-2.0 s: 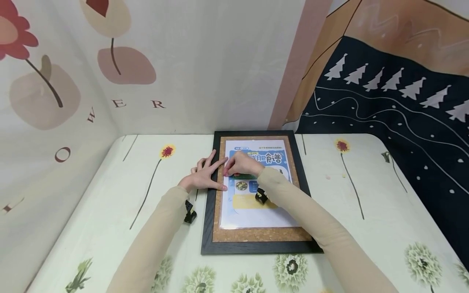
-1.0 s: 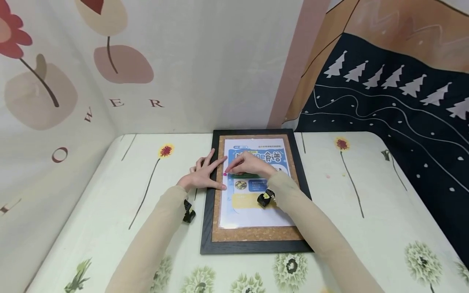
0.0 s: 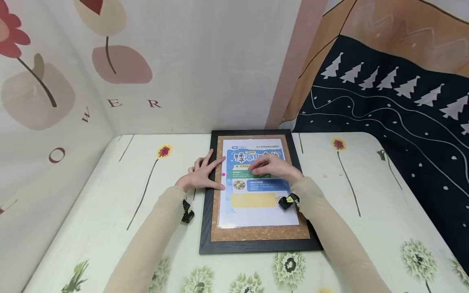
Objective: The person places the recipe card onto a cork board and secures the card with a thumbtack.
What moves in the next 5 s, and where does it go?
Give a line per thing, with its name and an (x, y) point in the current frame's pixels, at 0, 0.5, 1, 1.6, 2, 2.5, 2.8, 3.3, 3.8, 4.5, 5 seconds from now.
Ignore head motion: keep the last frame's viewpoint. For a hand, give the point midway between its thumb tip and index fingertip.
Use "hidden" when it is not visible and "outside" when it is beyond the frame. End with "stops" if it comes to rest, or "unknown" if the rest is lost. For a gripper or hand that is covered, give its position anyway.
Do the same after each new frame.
yellow thumbtack: (340, 174) (340, 174) (340, 174) (340, 174) (340, 174) (340, 174) (340, 174) (340, 174) (340, 174) (338, 171) (333, 166)
right hand: (244, 171) (254, 169) (266, 169) (285, 170) (298, 173) (314, 170) (324, 169) (336, 168) (336, 172) (333, 170) (329, 165)

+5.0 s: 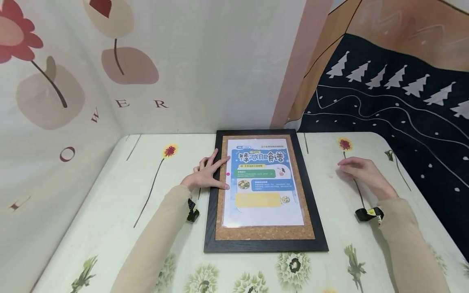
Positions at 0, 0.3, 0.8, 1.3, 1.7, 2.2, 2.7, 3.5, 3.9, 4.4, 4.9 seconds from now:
yellow thumbtack: (339, 166) (332, 160) (326, 153) (316, 152) (308, 155) (298, 160) (292, 171) stops
right hand: (335, 165) (328, 161) (321, 153) (311, 152) (303, 155) (292, 160) (286, 170) stops

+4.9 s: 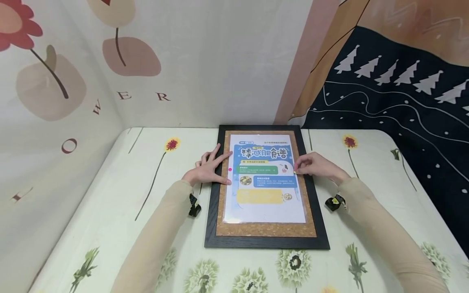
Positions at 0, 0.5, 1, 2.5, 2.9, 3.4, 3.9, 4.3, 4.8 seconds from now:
right hand: (289, 171) (288, 171) (288, 171) (312, 166) (322, 163) (330, 165) (328, 173) (324, 174) (322, 174)

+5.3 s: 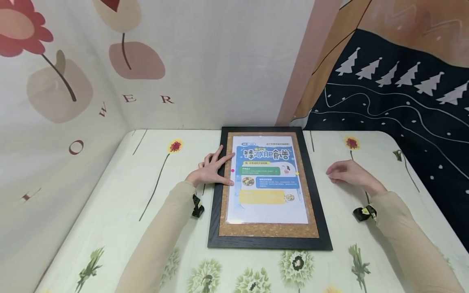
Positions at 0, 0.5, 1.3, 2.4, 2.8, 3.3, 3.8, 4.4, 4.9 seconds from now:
pale pink thumbtack: (328, 174) (324, 169) (311, 157) (288, 162) (283, 169) (275, 179) (268, 193) (266, 203) (267, 212)
right hand: (323, 175) (321, 170) (305, 156) (283, 163) (278, 169) (269, 180) (262, 193) (260, 204) (260, 214)

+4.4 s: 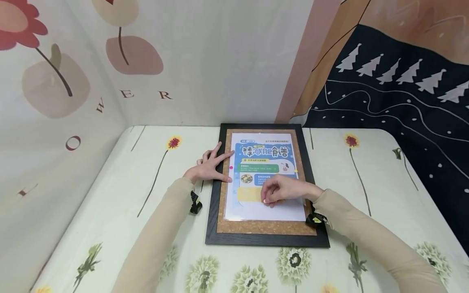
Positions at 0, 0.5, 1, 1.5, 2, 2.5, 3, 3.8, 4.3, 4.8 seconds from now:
pale pink thumbtack: (265, 201) (265, 210) (266, 214) stops
right hand: (258, 202) (258, 212) stops

